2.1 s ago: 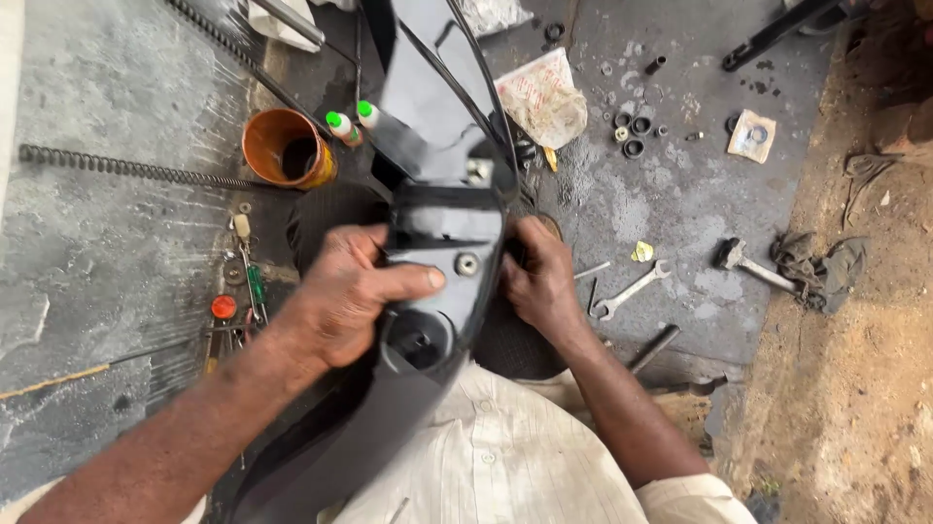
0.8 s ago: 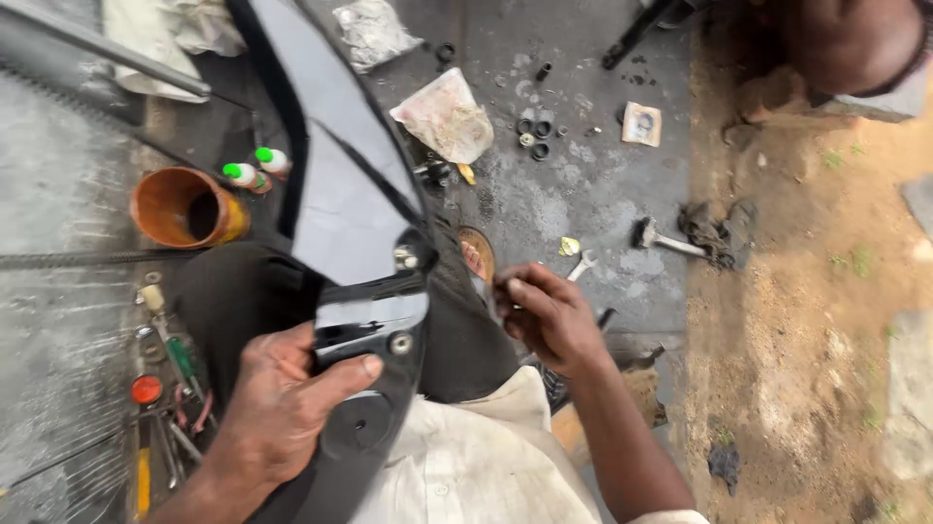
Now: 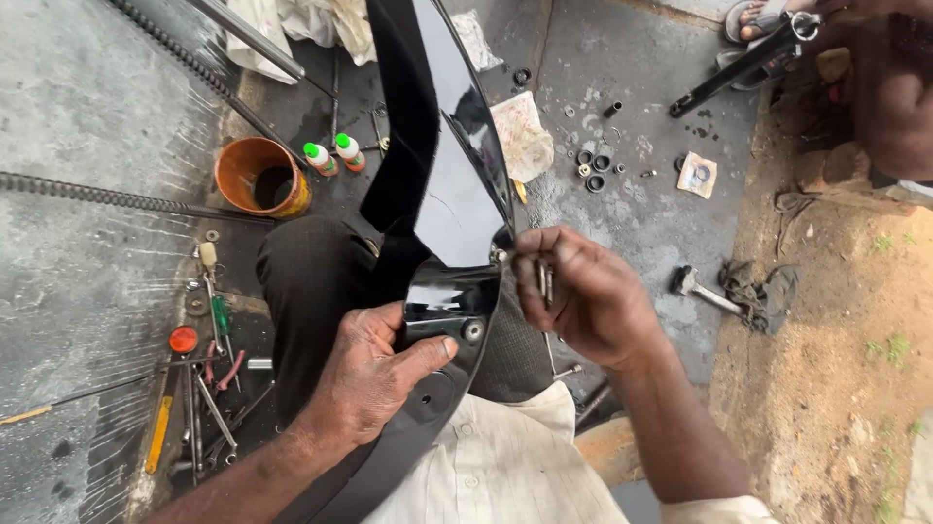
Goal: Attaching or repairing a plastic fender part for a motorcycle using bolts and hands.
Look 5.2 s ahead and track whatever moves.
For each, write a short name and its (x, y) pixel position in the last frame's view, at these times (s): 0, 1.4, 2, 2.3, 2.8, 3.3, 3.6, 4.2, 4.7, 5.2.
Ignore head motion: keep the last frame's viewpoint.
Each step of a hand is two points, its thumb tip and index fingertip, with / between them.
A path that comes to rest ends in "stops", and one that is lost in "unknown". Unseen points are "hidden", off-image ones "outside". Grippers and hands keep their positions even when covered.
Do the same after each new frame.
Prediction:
black plastic motorcycle fender: (445, 284) (507, 278) (557, 280) (565, 282) (470, 255) (460, 277) (477, 275) (471, 270) (495, 266) (530, 276)
small steel bolt: (545, 281) hidden hidden hidden hidden (564, 342) (548, 329) (545, 332) hidden hidden
left hand: (451, 347)/(454, 344) (506, 386)/(498, 333) (522, 364)/(509, 322) (508, 362)/(500, 320) (480, 337)/(486, 320) (501, 365)/(500, 350) (511, 384)/(494, 319) (507, 377)/(489, 330) (491, 340)/(501, 319) (506, 332)/(515, 314)
right hand: (542, 269)/(517, 251) (595, 317)/(599, 314) (601, 305)/(604, 290) (608, 310)/(618, 289) (586, 284)/(597, 278) (585, 338)/(574, 329) (561, 343)/(564, 332) (550, 347)/(554, 334) (554, 342)/(557, 333) (576, 341)/(574, 347)

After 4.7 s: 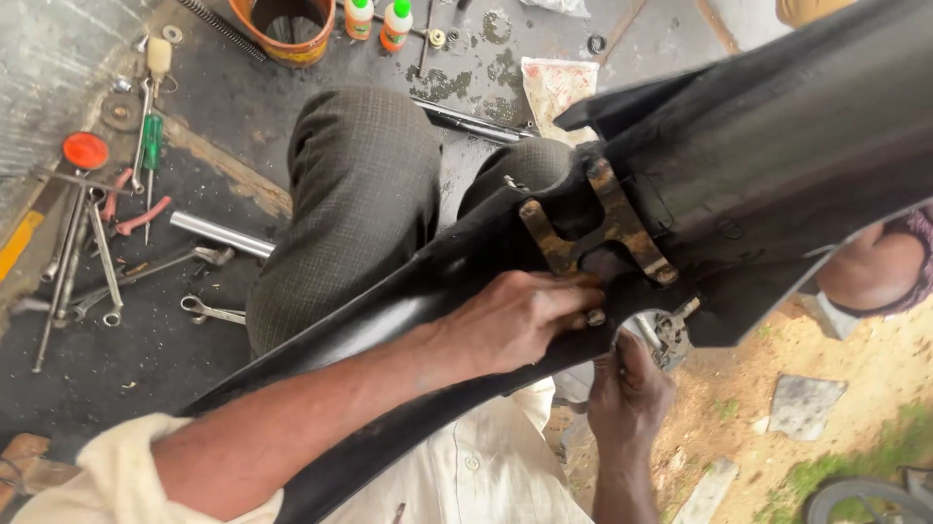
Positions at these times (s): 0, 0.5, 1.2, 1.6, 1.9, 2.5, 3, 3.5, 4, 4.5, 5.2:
black plastic motorcycle fender: (598, 247) (607, 271) (598, 259) (603, 256) (603, 266) (603, 255) (598, 261) (599, 255) (583, 249) (587, 247) (599, 240)
left hand: (583, 322)/(599, 307) (567, 313)/(585, 301) (566, 310)/(560, 291) (580, 316)/(588, 290) (577, 318)/(584, 285) (567, 297)/(586, 274) (566, 290)/(581, 275) (569, 280)/(567, 275) (493, 306)/(495, 289) (547, 303)/(535, 286) (559, 281)/(552, 265)
right hand: (599, 343)/(602, 335) (603, 347)/(598, 351) (596, 324)/(585, 350) (630, 336)/(596, 350) (582, 351)/(578, 338) (584, 342)/(584, 357) (583, 350)/(584, 353) (625, 336)/(606, 364) (586, 322)/(605, 364) (575, 323)/(582, 339) (583, 324)/(585, 345)

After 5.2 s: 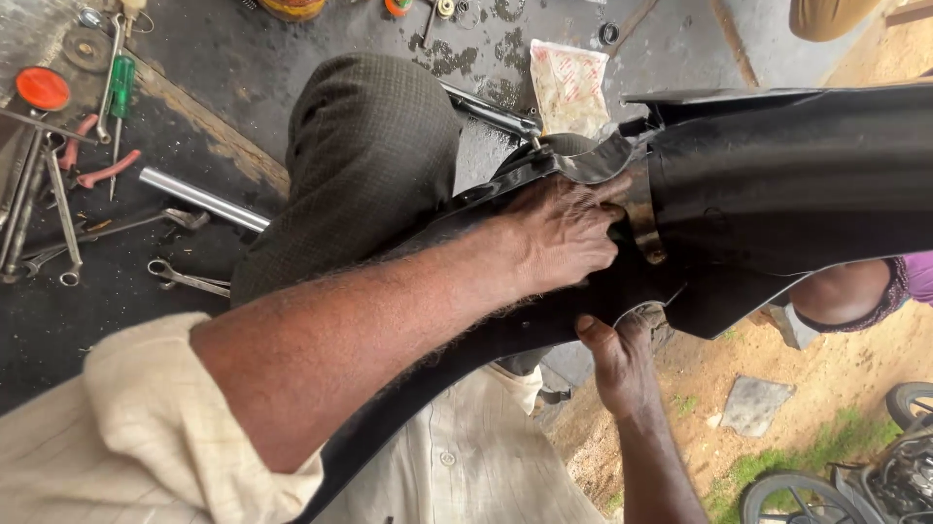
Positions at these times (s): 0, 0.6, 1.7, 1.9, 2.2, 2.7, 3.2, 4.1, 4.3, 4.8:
black plastic motorcycle fender: (612, 233) (614, 235) (607, 218) (611, 215) (612, 216) (622, 209) (612, 208) (607, 185) (593, 182) (592, 190)
left hand: (568, 270)/(562, 254) (579, 272)/(575, 250) (570, 265)/(585, 225) (576, 262)/(591, 226) (576, 258)/(595, 221) (579, 262)/(593, 225) (574, 267)/(595, 217) (582, 260)/(611, 231) (577, 257)/(619, 228) (579, 275)/(605, 246)
right hand: (593, 314)/(588, 336) (594, 335)/(578, 321) (605, 294)/(605, 279) (609, 301)/(612, 279) (609, 295)/(609, 282) (617, 294)/(613, 282) (606, 291)/(605, 282) (620, 281)/(615, 277) (633, 275)/(630, 276) (622, 295)/(630, 280)

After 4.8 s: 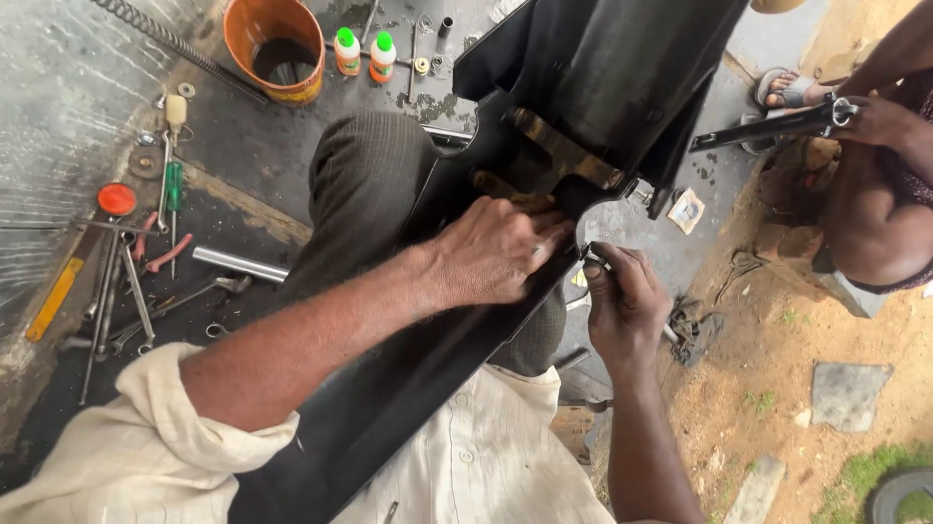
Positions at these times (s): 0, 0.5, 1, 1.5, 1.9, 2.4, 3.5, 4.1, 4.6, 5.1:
black plastic motorcycle fender: (539, 175) (539, 175) (535, 173) (534, 170) (525, 171) (531, 158) (528, 171) (525, 170) (525, 169) (522, 161)
left hand: (544, 253)/(563, 222) (544, 256)/(550, 224) (541, 249)/(548, 224) (540, 238)/(534, 226) (540, 236)/(539, 220) (538, 237)/(532, 226) (536, 248)/(529, 223) (540, 241)/(533, 228) (545, 234)/(536, 221) (544, 229)/(532, 217)
right hand: (589, 264)/(595, 250) (595, 260)/(581, 273) (589, 250)/(591, 246) (594, 245)/(601, 262) (606, 243)/(605, 269) (609, 243)/(617, 260) (596, 241)/(598, 232) (612, 240)/(591, 228) (580, 241)/(575, 236) (591, 216)/(560, 196)

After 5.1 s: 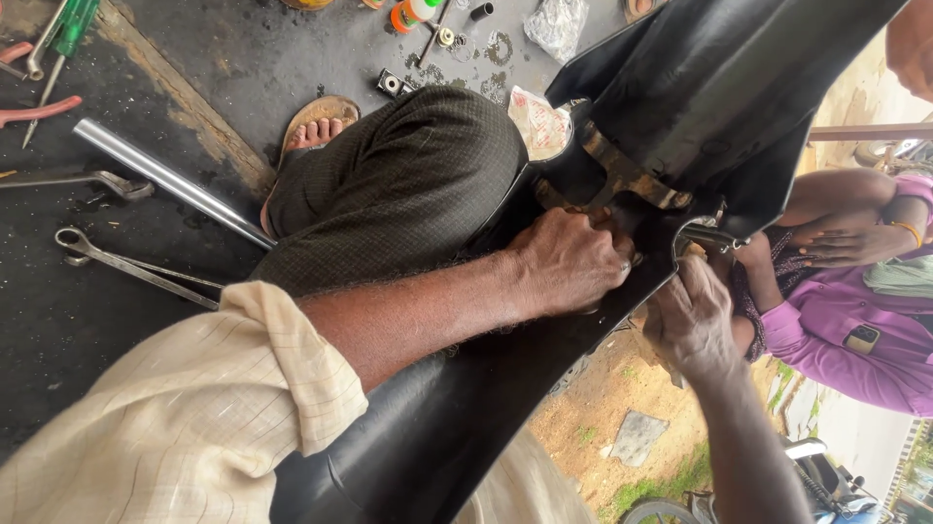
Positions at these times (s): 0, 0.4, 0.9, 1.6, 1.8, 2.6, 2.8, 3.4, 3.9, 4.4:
left hand: (604, 268)/(594, 252) (597, 259)/(587, 247) (594, 265)/(606, 249) (596, 256)/(592, 244) (591, 259)/(594, 242) (589, 261)/(600, 246) (587, 273)/(590, 252) (592, 269)/(577, 256) (585, 262)/(582, 249) (586, 258)/(582, 245)
right hand: (655, 272)/(645, 246) (662, 281)/(642, 248) (652, 285)/(637, 256) (654, 270)/(644, 254) (646, 272)/(632, 256) (659, 273)/(648, 255) (638, 284)/(631, 269) (651, 279)/(645, 318) (645, 274)/(615, 282) (657, 274)/(655, 242)

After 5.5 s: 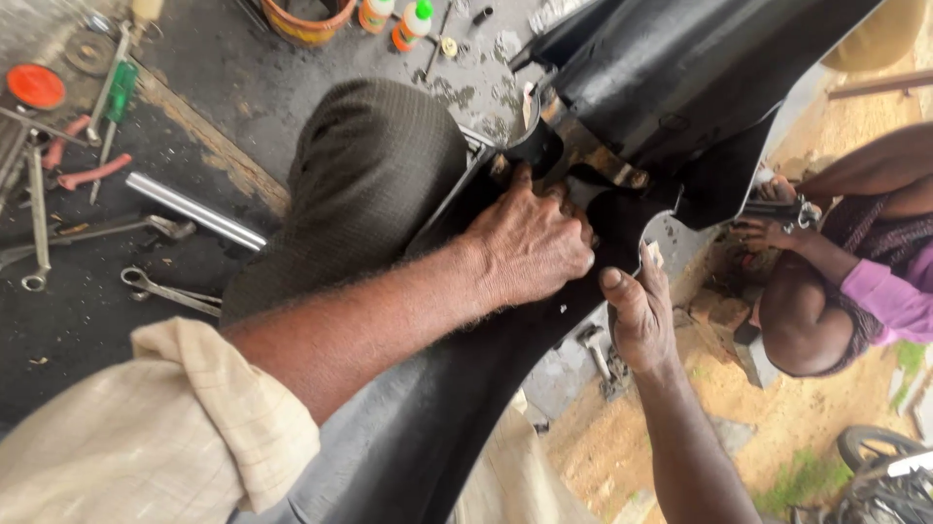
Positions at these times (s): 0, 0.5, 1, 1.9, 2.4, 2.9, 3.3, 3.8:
black plastic motorcycle fender: (571, 172) (571, 172) (559, 165) (569, 179) (573, 182) (574, 178) (572, 181) (591, 185)
left hand: (561, 255)/(553, 244) (564, 256)/(558, 241) (556, 250)/(552, 236) (556, 253)/(557, 238) (561, 261)/(556, 248) (564, 261)/(554, 247) (575, 259)/(571, 240) (569, 246)/(592, 235)
right hand: (605, 269)/(595, 255) (617, 275)/(612, 255) (608, 249)/(604, 244) (620, 269)/(613, 259) (615, 264)/(614, 259) (620, 271)/(596, 266) (627, 274)/(619, 259) (601, 280)/(623, 242)

